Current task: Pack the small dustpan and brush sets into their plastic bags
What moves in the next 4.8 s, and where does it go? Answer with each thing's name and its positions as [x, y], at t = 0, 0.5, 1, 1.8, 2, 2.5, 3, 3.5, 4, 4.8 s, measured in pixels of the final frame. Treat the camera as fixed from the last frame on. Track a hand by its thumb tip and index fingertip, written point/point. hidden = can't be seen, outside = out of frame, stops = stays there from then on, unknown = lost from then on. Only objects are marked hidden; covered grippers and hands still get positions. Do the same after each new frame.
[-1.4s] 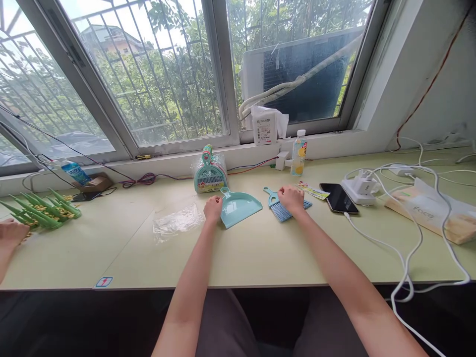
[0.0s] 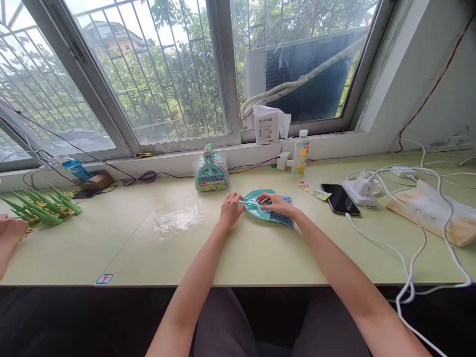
small teal dustpan: [260, 202] [271, 211] [271, 212] [270, 207] [270, 207] [270, 206] [271, 207] [272, 207] [270, 209] [269, 209]
left hand: [244, 203]/[243, 202] [241, 210]/[249, 202] [243, 210]/[251, 206] [244, 209]/[249, 209] [245, 208]/[251, 206] [246, 209]/[254, 205] [244, 208]/[253, 205] [247, 208]/[255, 204] [248, 209]/[253, 208] [245, 211]/[252, 208]

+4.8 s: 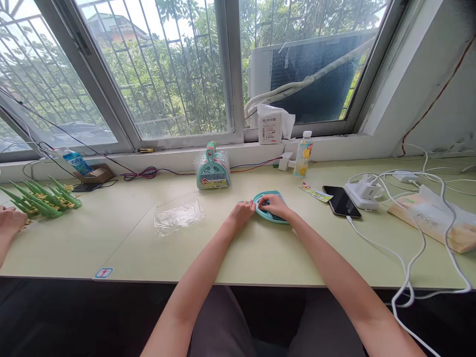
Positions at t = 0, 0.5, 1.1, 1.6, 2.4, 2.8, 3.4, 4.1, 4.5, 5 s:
small teal dustpan: [270, 209] [270, 212] [261, 204] [266, 207] [234, 192] [232, 194] [248, 191] [248, 187] [248, 188] [260, 184]
small teal brush with blue bristles: [271, 208] [271, 211] [264, 207] [264, 210] [234, 195] [233, 196] [247, 193] [248, 189] [248, 189] [260, 186]
colorful paper label card: [315, 192] [315, 192] [315, 192] [315, 192] [278, 197] [273, 196] [254, 196] [253, 193] [253, 195] [263, 192]
left hand: [246, 210]/[252, 207] [244, 205]/[252, 203] [248, 194]/[240, 179] [252, 200]/[251, 190] [226, 193]/[223, 191] [224, 191]/[222, 189] [245, 194]/[241, 187] [245, 196]/[238, 183] [243, 199]/[239, 183] [221, 193]/[221, 192]
right hand: [260, 208]/[259, 208] [257, 206]/[257, 205] [260, 194]/[260, 194] [261, 193]/[261, 189] [274, 195]/[276, 193] [272, 197]/[272, 194] [244, 203]/[248, 190] [260, 191]/[258, 190] [254, 196]/[255, 196] [263, 193]/[265, 192]

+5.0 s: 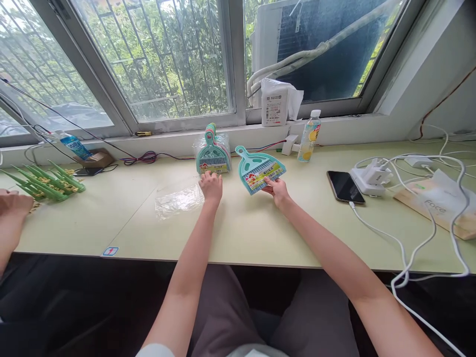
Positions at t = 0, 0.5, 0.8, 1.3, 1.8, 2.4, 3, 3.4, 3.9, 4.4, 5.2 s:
small teal dustpan: [260, 169] [268, 168] [267, 169] [262, 173] [249, 183] [250, 183] [253, 176] [252, 174] [254, 173] [254, 172] [254, 169]
small teal brush with blue bristles: [260, 171] [268, 169] [267, 170] [262, 174] [250, 183] [252, 183] [253, 177] [253, 175] [255, 174] stops
colorful paper label card: [263, 177] [269, 175] [270, 176] [266, 178] [256, 185] [258, 184] [258, 181] stops
clear plastic bag: [179, 201] [207, 178] [221, 169] [219, 178] [211, 172] [208, 161] [223, 161] [225, 161] [223, 159] [235, 163] [239, 164]
left hand: [220, 177]/[220, 177] [220, 186]/[232, 178] [231, 190]/[244, 193] [230, 186]/[232, 184] [218, 187]/[225, 184] [212, 179]/[222, 172] [231, 176]/[230, 167] [224, 171]/[216, 166] [230, 174]/[229, 165] [240, 177]/[242, 172] [246, 177]/[248, 172]
right hand: [264, 177]/[266, 177] [268, 176]/[272, 176] [269, 177]/[272, 177] [268, 179]/[268, 178] [258, 186]/[258, 184] [260, 184]/[259, 182] [259, 181]/[260, 180] [259, 179]/[261, 178] stops

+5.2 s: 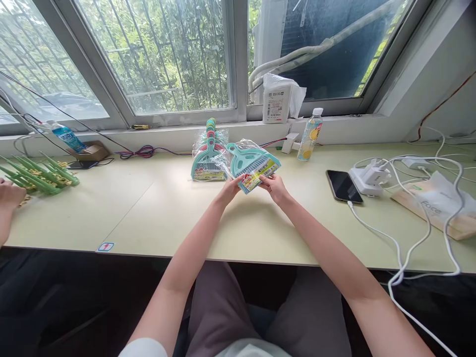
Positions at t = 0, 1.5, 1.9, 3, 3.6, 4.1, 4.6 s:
clear plastic bag: [239, 161] [252, 166] [252, 166] [243, 164] [251, 163] [254, 164] [250, 166]
left hand: [245, 174]/[248, 169] [254, 184]/[254, 179] [251, 182]/[251, 176] [245, 178]/[243, 172] [247, 177]/[249, 173] [246, 176]/[252, 176] [231, 168]/[243, 167]
right hand: [259, 175]/[261, 173] [273, 177]/[274, 175] [272, 175]/[271, 176] [267, 165]/[262, 170] [261, 174]/[265, 171] stops

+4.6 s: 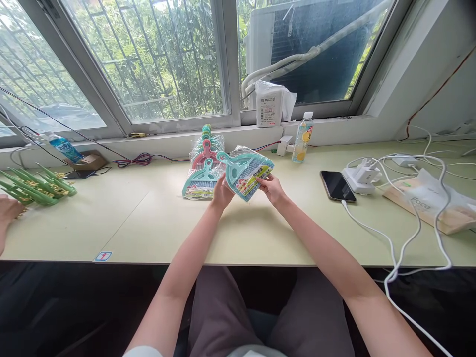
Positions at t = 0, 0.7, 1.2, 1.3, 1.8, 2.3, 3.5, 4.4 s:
small teal dustpan: [246, 174] [234, 182] [231, 184] [231, 183] [248, 168] [249, 170] [242, 171] [246, 169]
small teal brush with blue bristles: [247, 175] [236, 182] [233, 184] [233, 183] [249, 170] [250, 172] [243, 172] [246, 170]
colorful paper label card: [253, 181] [245, 188] [241, 189] [242, 189] [253, 178] [253, 182] [247, 179] [248, 177]
clear plastic bag: [245, 171] [232, 179] [229, 180] [229, 180] [247, 167] [249, 169] [241, 169] [245, 168]
left hand: [227, 173]/[238, 171] [224, 171]/[241, 172] [218, 173]/[238, 173] [221, 174]/[239, 172] [232, 172]/[238, 167] [245, 183]/[238, 169] [207, 171]/[231, 165] [223, 167]/[234, 164]
right hand: [254, 177]/[259, 174] [247, 184]/[248, 179] [244, 187]/[244, 181] [244, 186]/[244, 180] [255, 175]/[261, 172] [269, 168]/[265, 173] [251, 178]/[253, 174] [252, 178]/[255, 174]

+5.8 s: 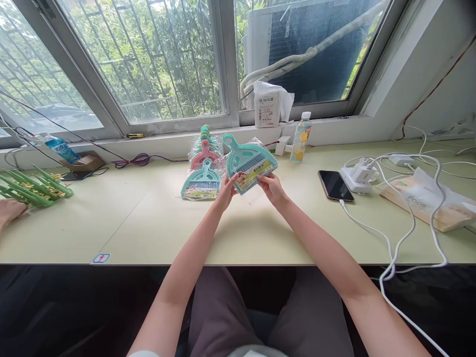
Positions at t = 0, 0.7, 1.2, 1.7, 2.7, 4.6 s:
small teal dustpan: [250, 166] [246, 168] [236, 170] [247, 174] [249, 174] [251, 172]
small teal brush with blue bristles: [251, 167] [247, 169] [237, 171] [247, 175] stops
colorful paper label card: [254, 176] [249, 179] [240, 178] [250, 184] stops
clear plastic bag: [250, 166] [246, 168] [236, 170] [247, 174] [249, 174] [251, 172]
left hand: [239, 174]/[236, 164] [237, 180]/[232, 169] [227, 181]/[230, 177] [238, 186]/[239, 180] [247, 194]/[242, 179] [237, 183]/[232, 179]
right hand: [257, 175]/[259, 170] [261, 173]/[258, 173] [264, 175]/[261, 170] [269, 169]/[267, 170] [270, 172]/[268, 170] [260, 178]/[264, 176]

